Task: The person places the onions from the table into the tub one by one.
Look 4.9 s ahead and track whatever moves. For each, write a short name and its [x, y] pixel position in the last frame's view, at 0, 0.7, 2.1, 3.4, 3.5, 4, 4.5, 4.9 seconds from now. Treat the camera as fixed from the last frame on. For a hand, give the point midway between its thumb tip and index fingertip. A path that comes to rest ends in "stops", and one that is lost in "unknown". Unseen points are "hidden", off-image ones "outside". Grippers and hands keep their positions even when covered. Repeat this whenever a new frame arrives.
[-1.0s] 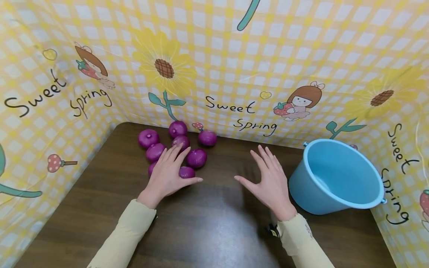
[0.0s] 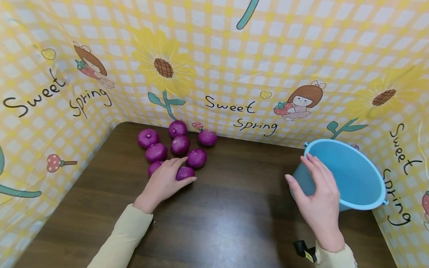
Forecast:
blue plastic bucket: [338, 177] [338, 177] [332, 174] [293, 164] [289, 164] [273, 160] [267, 161] [262, 163]
purple onion: [185, 175] [185, 175] [186, 174] [192, 170] [192, 170] [192, 168] [191, 165] [190, 161]
right hand: [285, 167] [330, 174] [333, 195] [289, 185] [285, 185] [270, 182] [264, 183] [257, 188]

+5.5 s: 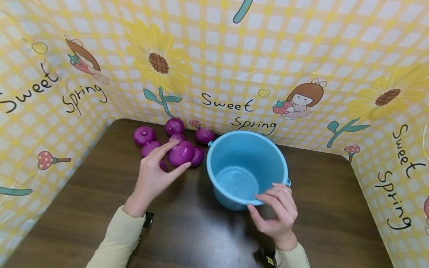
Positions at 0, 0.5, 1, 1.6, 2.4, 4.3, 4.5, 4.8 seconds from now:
blue plastic bucket: [246, 170] [238, 177] [235, 179] stops
purple onion: [181, 154] [180, 151] [181, 150] [183, 149] [197, 149] [208, 157] [210, 158] [213, 161]
left hand: [177, 153] [176, 150] [176, 149] [177, 149] [190, 150] [202, 160] [204, 161] [207, 164]
right hand: [245, 200] [241, 210] [245, 208] stops

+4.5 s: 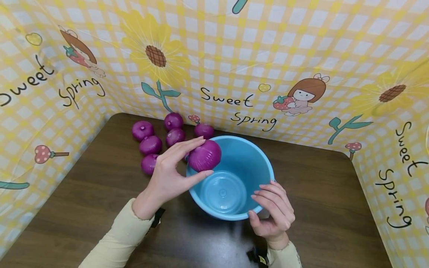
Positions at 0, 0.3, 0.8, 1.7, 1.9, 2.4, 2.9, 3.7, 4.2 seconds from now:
purple onion: [205, 156] [209, 160] [214, 166] [226, 191] stops
left hand: [201, 158] [205, 161] [210, 165] [200, 155] [197, 153] [190, 147] [184, 141] stops

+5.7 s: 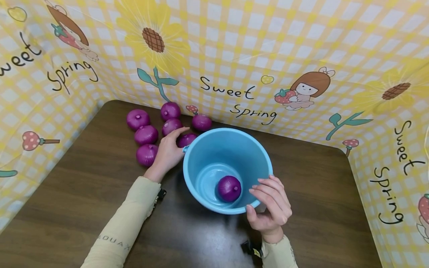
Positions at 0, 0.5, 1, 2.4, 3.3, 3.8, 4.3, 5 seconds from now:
purple onion: [187, 142] [187, 142] [187, 142] [186, 140] [184, 139] [182, 136] [182, 132] [182, 128]
left hand: [185, 136] [185, 139] [184, 141] [182, 139] [179, 139] [177, 136] [177, 132] [178, 129]

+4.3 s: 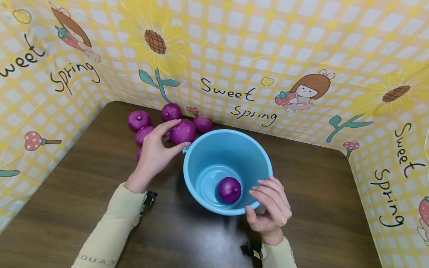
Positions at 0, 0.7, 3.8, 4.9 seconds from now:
purple onion: [182, 132] [183, 129] [206, 152] [213, 170]
left hand: [178, 133] [179, 129] [200, 158] [207, 176]

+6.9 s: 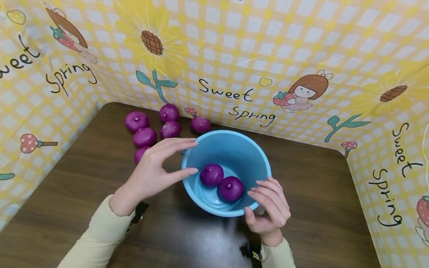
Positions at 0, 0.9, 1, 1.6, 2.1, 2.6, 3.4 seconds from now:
left hand: [190, 158] [166, 146] [164, 145] [154, 142] [151, 145] [150, 148] [152, 151]

